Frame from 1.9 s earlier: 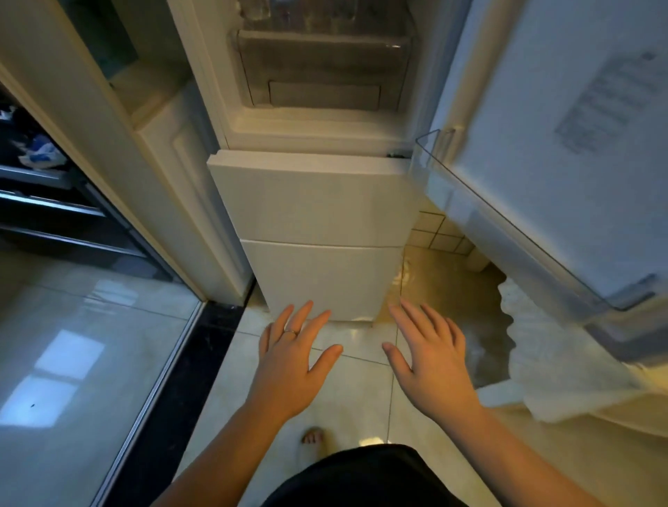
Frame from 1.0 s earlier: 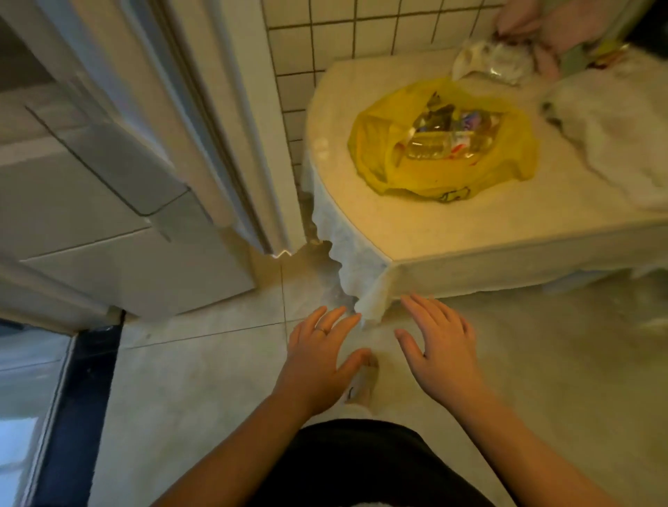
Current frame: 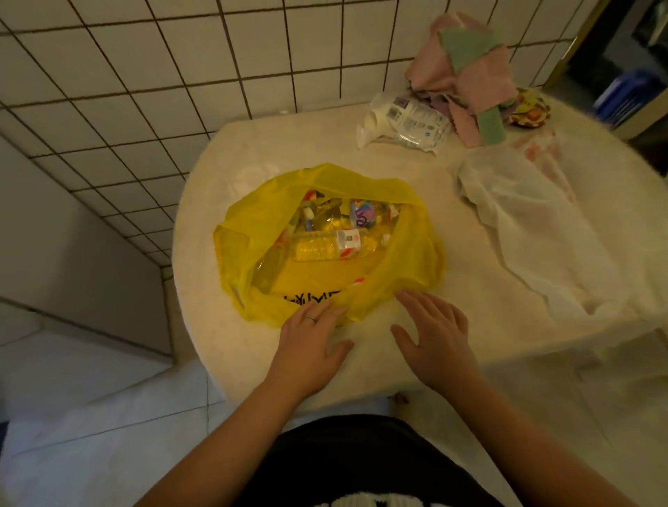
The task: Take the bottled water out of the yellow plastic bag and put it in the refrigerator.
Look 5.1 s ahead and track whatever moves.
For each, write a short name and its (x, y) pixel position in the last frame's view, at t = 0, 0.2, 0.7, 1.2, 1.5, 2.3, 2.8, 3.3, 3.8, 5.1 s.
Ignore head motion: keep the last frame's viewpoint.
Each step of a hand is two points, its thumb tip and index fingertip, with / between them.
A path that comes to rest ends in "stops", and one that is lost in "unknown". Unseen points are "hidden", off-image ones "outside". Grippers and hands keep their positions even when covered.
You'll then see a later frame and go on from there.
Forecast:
yellow plastic bag: (329, 246) (329, 246) (340, 244) (349, 238) (348, 238) (348, 238) (348, 238) (348, 238) (348, 238) hidden
red-label Wahaha water bottle: (334, 246) (334, 246) (334, 246) (334, 246) (342, 244) (326, 273) (297, 254) (333, 264) (322, 336) outside
red-label Wahaha water bottle: (355, 284) (355, 284) (355, 284) (355, 284) (355, 284) (369, 290) (367, 250) (401, 204) (388, 256) outside
left hand: (352, 339)/(342, 308) (354, 324)/(339, 289) (351, 325)/(348, 311) (356, 285)/(350, 292) (335, 252)/(331, 226) (342, 282)/(320, 276) (315, 263)/(305, 257) (360, 265)/(347, 260) (365, 343)/(329, 325) unknown
right hand: (395, 325)/(398, 294) (396, 307)/(392, 259) (405, 270)/(387, 264) (396, 267)/(397, 271) (392, 281)/(382, 263) (385, 294)/(366, 270) (384, 269)/(374, 240) (408, 222)/(394, 205) (399, 262)/(373, 258) outside

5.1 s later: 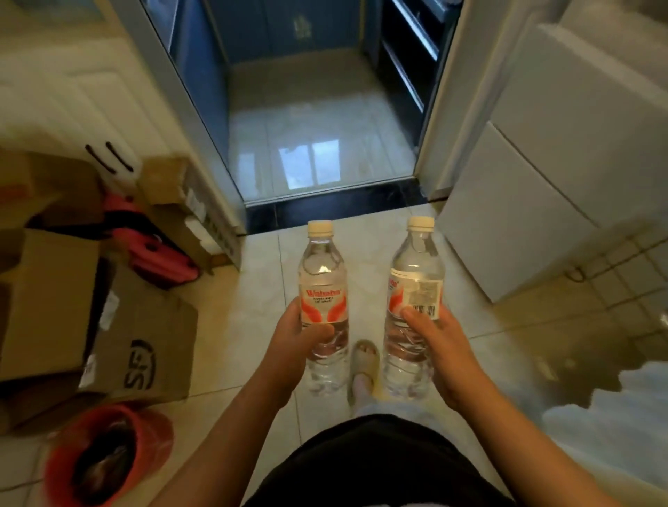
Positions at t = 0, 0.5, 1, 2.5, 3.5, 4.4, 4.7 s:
red-label Wahaha water bottle: (324, 308) (325, 169) (409, 98) outside outside outside outside
red-label Wahaha water bottle: (413, 308) (395, 128) (466, 51) outside outside outside outside
left hand: (338, 329)/(332, 303) (341, 162)/(333, 159) (421, 78)/(418, 74) outside outside outside outside
right hand: (402, 312)/(399, 295) (386, 136)/(386, 143) (456, 69)/(462, 78) outside outside outside outside

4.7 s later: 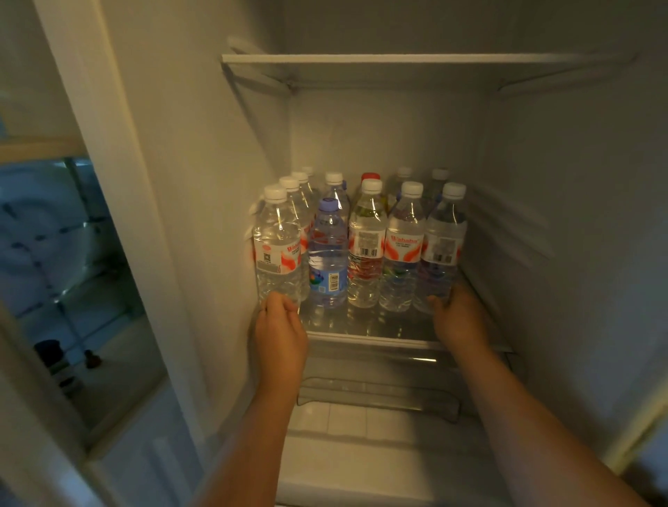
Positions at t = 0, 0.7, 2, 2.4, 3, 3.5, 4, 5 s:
left hand: (288, 308)/(292, 311) (322, 405)/(313, 366) unknown
right hand: (431, 297)/(435, 285) (387, 402)/(408, 351) unknown

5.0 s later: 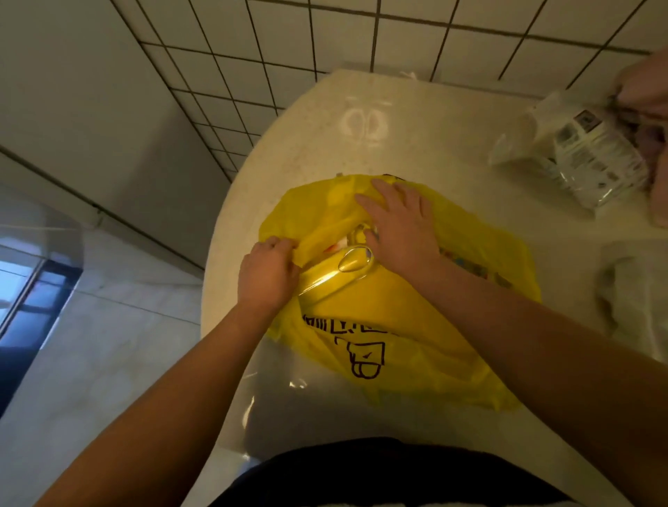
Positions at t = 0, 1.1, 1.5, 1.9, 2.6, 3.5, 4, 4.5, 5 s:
yellow plastic bag: (395, 287) (386, 274) (381, 276) (381, 276) (381, 276) (381, 276) hidden hidden hidden
small white-label water bottle: hidden (364, 196) (353, 200) (314, 210) (299, 299) outside outside outside outside
clear bottle with blue cap: (334, 274) (334, 274) (334, 274) (337, 273) (422, 317) outside outside outside outside
left hand: (296, 261)/(294, 244) (354, 221)/(363, 178) (354, 221)/(358, 179) (323, 225)/(322, 177) (327, 308)/(287, 244) outside outside outside outside
right hand: (370, 233)/(363, 197) (396, 231)/(399, 208) (364, 248)/(370, 220) (350, 291)/(346, 248) (423, 279)/(463, 287) outside outside outside outside

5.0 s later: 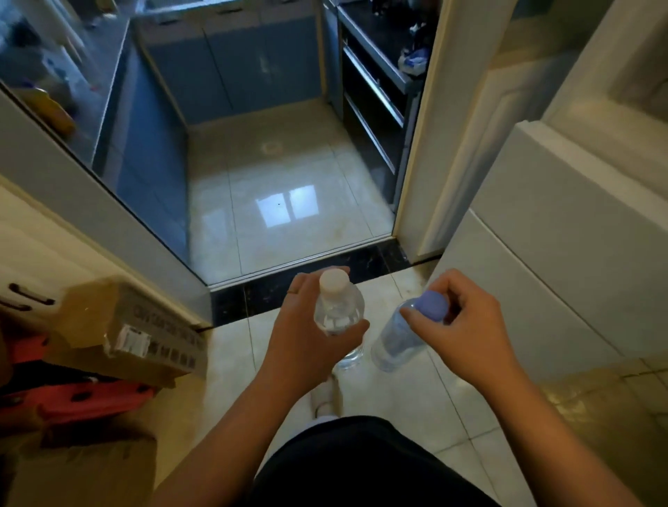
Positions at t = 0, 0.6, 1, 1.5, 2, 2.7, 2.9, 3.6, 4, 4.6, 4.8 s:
small white-label water bottle: (340, 317) (489, 121) (629, 9) outside outside outside outside outside stops
clear bottle with blue cap: (406, 332) (522, 142) (662, 20) outside outside outside outside outside outside stops
left hand: (368, 327)/(348, 273) (493, 166)/(516, 112) (632, 57)/outside outside outside outside outside outside outside (664, 87)/outside (617, 113)/(623, 90)
right hand: (402, 309)/(426, 305) (531, 144)/(550, 156) outside outside outside outside outside outside outside outside (661, 140)/outside

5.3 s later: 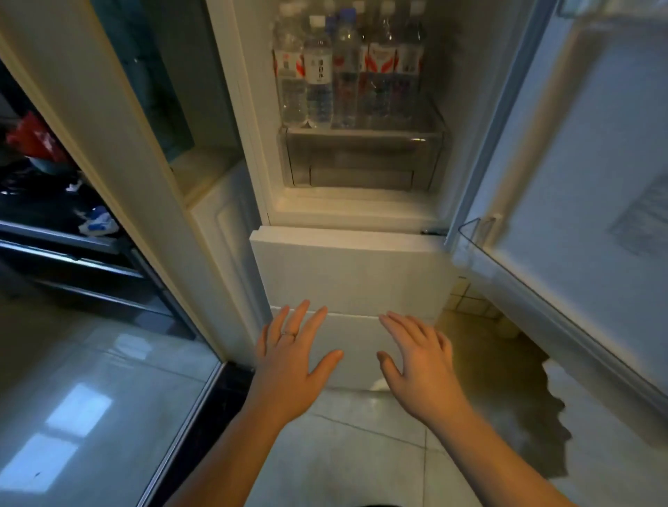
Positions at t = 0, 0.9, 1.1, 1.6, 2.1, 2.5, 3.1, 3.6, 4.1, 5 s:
left hand: (338, 350)/(322, 305) outside outside outside outside outside outside outside outside outside
right hand: (381, 353)/(380, 320) outside outside outside outside outside outside outside outside outside

